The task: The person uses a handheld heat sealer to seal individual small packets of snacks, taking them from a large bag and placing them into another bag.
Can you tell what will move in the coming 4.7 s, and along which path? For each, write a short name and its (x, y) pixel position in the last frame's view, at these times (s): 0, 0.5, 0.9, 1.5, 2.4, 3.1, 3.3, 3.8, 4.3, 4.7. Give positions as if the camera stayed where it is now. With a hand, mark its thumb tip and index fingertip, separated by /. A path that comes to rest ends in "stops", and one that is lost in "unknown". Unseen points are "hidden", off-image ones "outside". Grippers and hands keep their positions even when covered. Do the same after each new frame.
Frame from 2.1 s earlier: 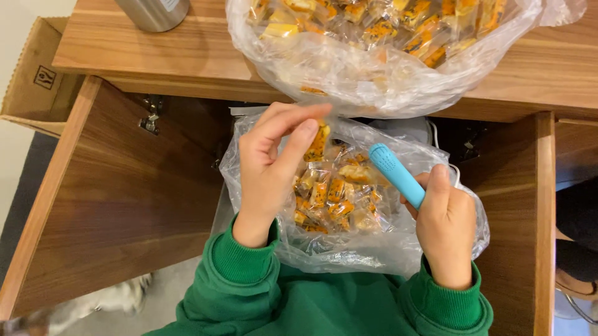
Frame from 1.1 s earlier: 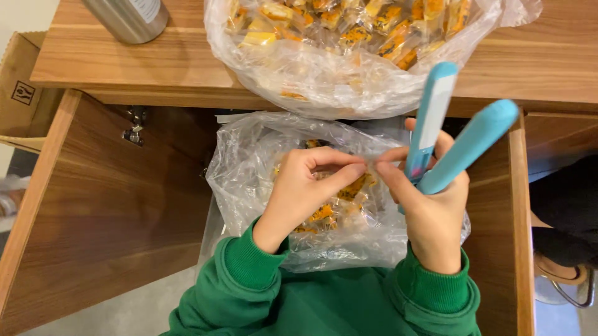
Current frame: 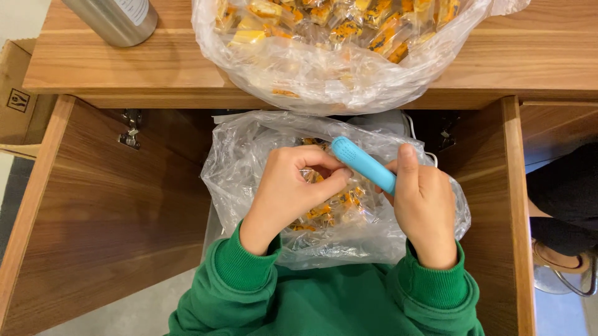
blue handheld heat sealer: (370, 168) (370, 166) (369, 168) (367, 168) (404, 160) (474, 153) (474, 151) (385, 164) (376, 165) (404, 164)
small orange snack packet: (329, 185) (330, 188) (331, 163) (332, 175) (362, 167) hidden hidden hidden hidden hidden
small orange snack packet: hidden hidden hidden hidden outside (369, 185) (361, 187) (337, 187) (337, 185) (358, 166)
left hand: (345, 176)/(346, 176) (348, 167)/(345, 146) (316, 143)/(315, 149) (297, 155)/(298, 137) outside (381, 184)/(383, 162) (369, 174)/(374, 166) (349, 168)/(352, 163) (354, 172)/(355, 170) (334, 149)/(332, 115)
right hand: (410, 145)/(377, 192) (409, 148)/(375, 187) (412, 149)/(377, 189) (405, 153)/(379, 183) (452, 161)/(392, 177) (393, 178)/(428, 132) (394, 178)/(426, 136) (427, 152)/(382, 189) (415, 145)/(383, 196) (443, 149)/(402, 196)

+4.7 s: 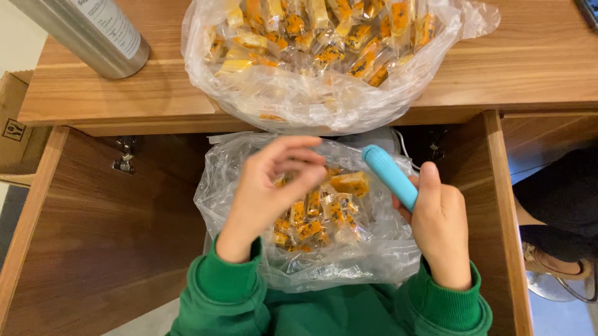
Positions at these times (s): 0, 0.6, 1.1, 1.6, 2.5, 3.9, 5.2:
blue handheld heat sealer: (394, 180) (390, 183) (383, 181) (365, 191) (439, 160) (387, 189) (437, 167)
small orange snack packet: (350, 184) (352, 183) (345, 185) (329, 192) hidden hidden hidden
small orange snack packet: hidden hidden (277, 54) (270, 145) (342, 199) (350, 183) (395, 165)
left hand: (325, 171)/(322, 139) (330, 11)/outside (264, 71)/(265, 28) (269, 150)/(277, 126) (348, 186)/(353, 179) outside (205, 117)/(216, 116)
right hand: (429, 164)/(394, 211) (427, 172)/(396, 215) (418, 168)/(389, 213) (398, 177)/(377, 219) (374, 185)/(393, 147) (422, 176)/(393, 220) (475, 157)/(446, 187)

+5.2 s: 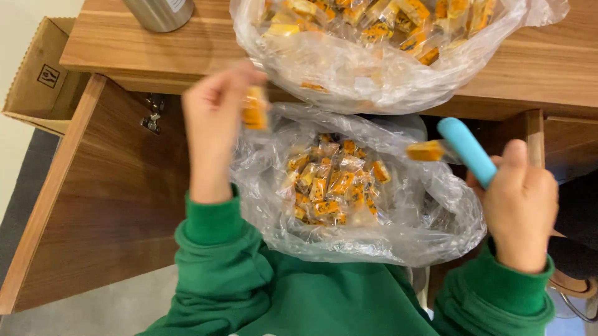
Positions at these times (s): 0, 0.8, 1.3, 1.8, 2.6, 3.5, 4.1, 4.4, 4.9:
blue handheld heat sealer: (472, 156) (415, 160) (414, 156) (391, 169) (464, 142) (392, 162) (404, 156) (402, 158) (420, 165)
small orange snack packet: (426, 150) (374, 158) (374, 153) (357, 167) hidden hidden hidden hidden hidden
small orange snack packet: (254, 108) (320, 138) (315, 128) (308, 140) (360, 175) (348, 166) (357, 167) (358, 167) (379, 157)
left hand: (248, 74)/(257, 76) (316, 106)/(334, 114) (319, 125)/(326, 108) (318, 120)/(323, 106) (372, 161)/(377, 156) (376, 172)/(371, 169) (376, 178)/(359, 142) (377, 175)/(361, 144) (397, 4)/(379, 16)
right hand: (516, 148)/(477, 177) (455, 148)/(420, 186) (458, 142)/(422, 181) (430, 156)/(399, 191) (396, 165)/(426, 128) (434, 148)/(398, 188) (450, 143)/(405, 188) (447, 146)/(404, 188) (467, 156)/(420, 194)

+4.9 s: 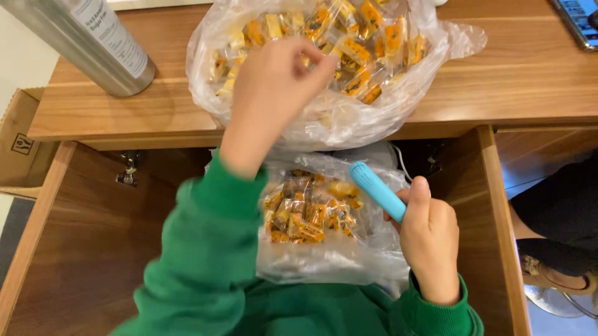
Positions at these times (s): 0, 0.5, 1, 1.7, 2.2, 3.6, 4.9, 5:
blue handheld heat sealer: (381, 194) (388, 193) (377, 196) (367, 200) (359, 202) (370, 178) (352, 194) (352, 194)
small orange snack packet: (343, 190) (348, 194) (337, 192) (330, 197) (325, 203) hidden hidden hidden
small orange snack packet: hidden hidden (276, 142) (283, 195) (279, 200) (281, 215) (317, 220) (317, 220)
left hand: (330, 62)/(320, 70) (348, 30)/(322, 40) (274, 123)/(274, 104) (282, 183)/(284, 173) (281, 186)/(281, 176) (288, 196)/(291, 186) (329, 202)/(329, 199) (329, 202)/(329, 199)
right hand: (420, 183)/(386, 221) (428, 182)/(391, 221) (414, 183)/(382, 224) (399, 185)/(374, 226) (391, 185)/(366, 226) (367, 196)/(348, 174) (385, 179)/(364, 219) (385, 179)/(364, 217)

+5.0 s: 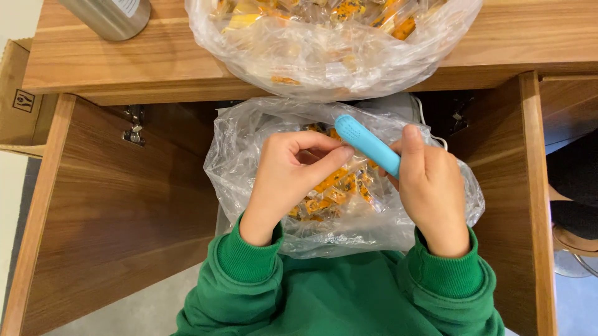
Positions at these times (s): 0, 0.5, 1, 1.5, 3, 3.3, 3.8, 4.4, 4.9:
blue handheld heat sealer: (371, 148) (382, 150) (400, 153) (392, 151) (386, 153) (373, 157) (429, 139) (385, 156) (376, 161)
small orange snack packet: (332, 177) (345, 139) (357, 150) (351, 156) (348, 152) hidden hidden hidden hidden
small orange snack packet: hidden hidden hidden (274, 83) (299, 174) (318, 179) (345, 186) (335, 190) (337, 183)
left hand: (346, 157)/(346, 154) (334, 83)/(332, 72) outside (299, 107)/(294, 80) (290, 154)/(308, 165) (324, 158)/(333, 157) (352, 170)/(357, 162) (345, 169)/(345, 165) (354, 186)/(351, 169)
right hand: (411, 131)/(382, 174) (427, 133)/(393, 177) (446, 140)/(404, 181) (437, 136)/(399, 183) (431, 137)/(393, 184) (414, 140)/(385, 185) (364, 173)/(384, 120) (433, 135)/(383, 178) (414, 138)/(388, 193)

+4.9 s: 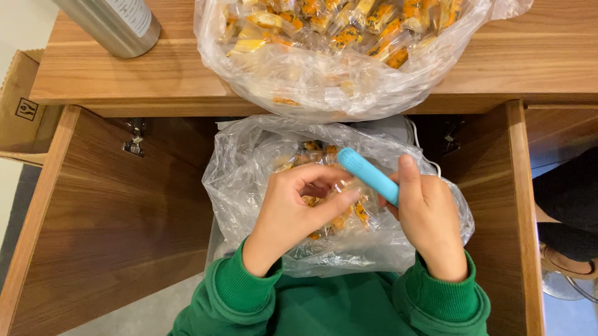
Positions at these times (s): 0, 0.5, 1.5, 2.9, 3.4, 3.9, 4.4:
blue handheld heat sealer: (372, 178) (380, 175) (402, 174) (386, 170) (436, 150) (448, 148) (429, 149)
small orange snack packet: (335, 198) (343, 193) (366, 171) hidden hidden hidden hidden
small orange snack packet: hidden hidden hidden (298, 157) (342, 184) (353, 183) (342, 191)
left hand: (351, 201)/(348, 185) (356, 208)/(339, 168) outside (293, 148)/(310, 126) (353, 171)/(361, 153) (350, 168)/(364, 164) (352, 174)/(355, 166)
right hand: (408, 157)/(383, 209) (418, 155)/(390, 211) (442, 164)/(407, 205) (428, 164)/(383, 175) (367, 177)/(393, 138) (373, 174)/(401, 139) (403, 184)/(390, 141)

